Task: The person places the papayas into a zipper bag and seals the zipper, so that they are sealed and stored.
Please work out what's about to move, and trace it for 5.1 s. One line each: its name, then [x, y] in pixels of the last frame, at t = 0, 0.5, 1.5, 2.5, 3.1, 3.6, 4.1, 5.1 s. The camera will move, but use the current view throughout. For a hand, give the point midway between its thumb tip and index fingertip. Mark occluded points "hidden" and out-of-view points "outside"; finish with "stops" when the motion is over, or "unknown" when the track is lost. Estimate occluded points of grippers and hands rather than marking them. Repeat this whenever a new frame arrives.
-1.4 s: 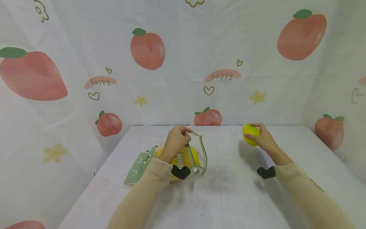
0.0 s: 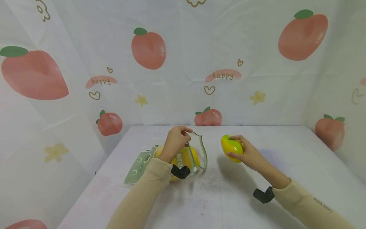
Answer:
yellow-green papaya: [232, 148] [219, 156] [208, 159] [199, 157] [196, 156] stops
right hand: [228, 146] [215, 156] [206, 159] [200, 156] [198, 155] [196, 154] [195, 155] [197, 151]

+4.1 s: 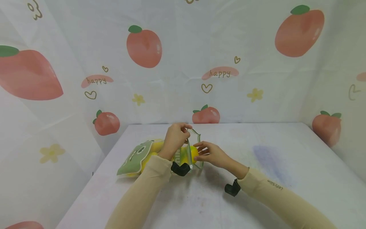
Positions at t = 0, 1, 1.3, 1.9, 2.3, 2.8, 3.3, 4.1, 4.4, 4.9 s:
left hand: [189, 131] [186, 130] [186, 130] [186, 130] [186, 129] [186, 130] [187, 131] [179, 150] [183, 175] [185, 176]
right hand: [192, 153] [194, 150] [196, 150] [201, 149] [201, 159] [193, 175] [189, 168] stops

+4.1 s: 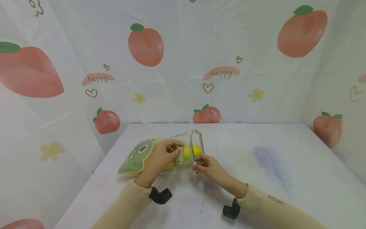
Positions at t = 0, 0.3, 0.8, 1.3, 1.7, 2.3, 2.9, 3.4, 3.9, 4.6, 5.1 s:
left hand: [181, 150] [185, 175] [186, 176] [188, 170] [189, 169] [190, 170] [191, 175] [192, 178] [194, 180] [194, 183] [188, 192]
right hand: [192, 166] [192, 165] [192, 166] [193, 166] [193, 168] [194, 162] [197, 148] [199, 140] [200, 135] [203, 133] [204, 133]

